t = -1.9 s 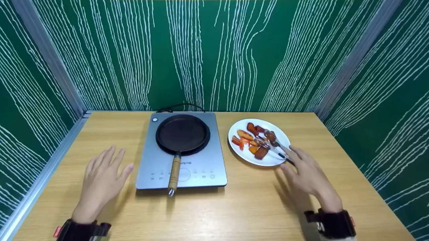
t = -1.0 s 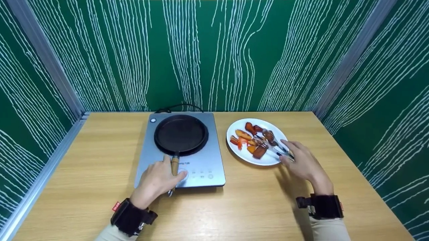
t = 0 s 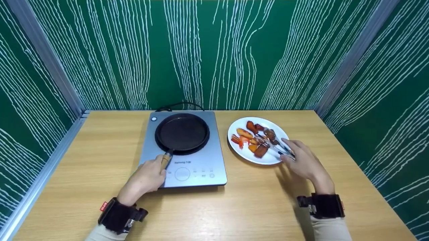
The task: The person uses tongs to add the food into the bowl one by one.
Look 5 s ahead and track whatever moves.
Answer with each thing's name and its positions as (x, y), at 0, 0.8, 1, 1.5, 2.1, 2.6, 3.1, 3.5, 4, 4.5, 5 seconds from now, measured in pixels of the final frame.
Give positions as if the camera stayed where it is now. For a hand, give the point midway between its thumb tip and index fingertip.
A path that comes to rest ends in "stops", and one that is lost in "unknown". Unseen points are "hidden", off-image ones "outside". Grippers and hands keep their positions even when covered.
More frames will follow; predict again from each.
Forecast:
metal tongs: (276, 147) (276, 147) (276, 147) (274, 143) (266, 129) (261, 130) (260, 130) (260, 131) (262, 133) (246, 122) (212, 124)
red-orange chicken drumstick: (251, 126) (251, 126) (251, 126) (251, 126) (251, 126) (251, 126) (251, 126) (251, 126) (250, 126) (233, 112) (197, 116)
left hand: (174, 162) (166, 156) stops
right hand: (290, 146) (294, 147) (296, 149) (293, 148) (283, 136) (279, 137) (277, 137) (276, 136) (278, 137) (263, 129) (232, 131)

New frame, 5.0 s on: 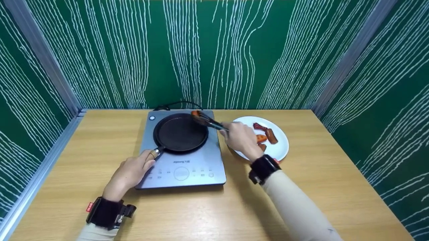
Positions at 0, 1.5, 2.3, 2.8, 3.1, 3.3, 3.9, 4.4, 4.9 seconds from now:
metal tongs: (211, 123) (205, 122) (259, 119) (277, 128) (273, 129) (270, 129) stops
red-orange chicken drumstick: (196, 114) (186, 118) stops
right hand: (231, 130) (226, 130) (272, 124) (292, 131) (289, 133) (287, 135) stops

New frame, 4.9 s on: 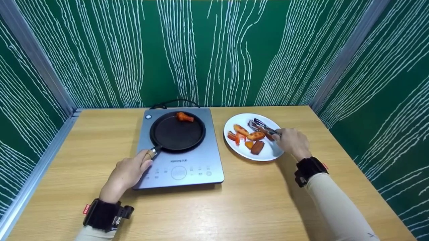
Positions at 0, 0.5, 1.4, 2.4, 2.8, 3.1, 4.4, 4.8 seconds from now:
metal tongs: (265, 128) (266, 127) (266, 128) (240, 120) (216, 124) (209, 125) (237, 119) (276, 125)
dark red rib piece: (255, 124) (252, 121) (252, 123) (222, 112) (199, 119) (193, 122) stops
right hand: (284, 134) (284, 133) (283, 134) (258, 125) (237, 130) (230, 131) (253, 126) (291, 130)

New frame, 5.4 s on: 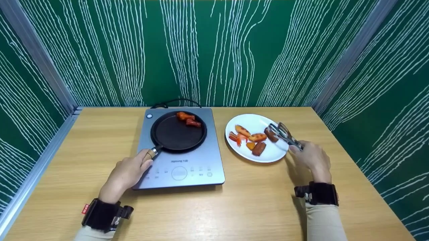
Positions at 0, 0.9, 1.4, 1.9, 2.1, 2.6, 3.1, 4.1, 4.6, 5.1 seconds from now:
metal tongs: (286, 136) (282, 138) (281, 137) (282, 137) (282, 137) (280, 133) (266, 125) (191, 122) (187, 122) (187, 125)
long brown rib piece: (271, 135) (271, 135) (271, 133) (271, 130) (271, 130) (268, 126) (250, 116) (177, 117) (174, 119) (174, 120)
right hand: (302, 143) (298, 146) (298, 145) (301, 144) (299, 145) (298, 141) (284, 132) (213, 128) (209, 124) (208, 129)

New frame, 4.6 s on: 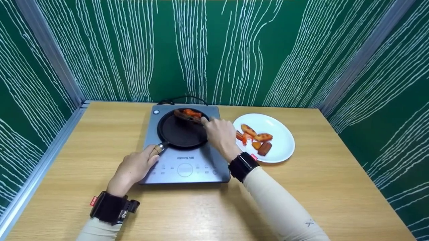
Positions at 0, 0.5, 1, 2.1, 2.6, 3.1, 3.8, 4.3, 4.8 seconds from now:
metal tongs: (194, 119) (194, 122) (190, 122) (189, 120) (197, 118) (264, 126) (262, 134) stops
right hand: (216, 122) (214, 126) (209, 126) (209, 125) (216, 124) (279, 132) (279, 141) stops

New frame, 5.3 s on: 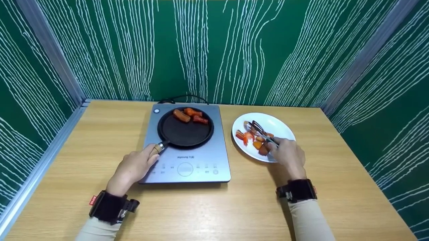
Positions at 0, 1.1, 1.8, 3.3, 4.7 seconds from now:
metal tongs: (263, 133) (230, 127) (216, 126) (272, 125) (285, 141)
golden chicken wing: (250, 127) (210, 117) (199, 124) stops
right hand: (280, 139) (248, 134) (238, 127) (287, 131) (302, 147)

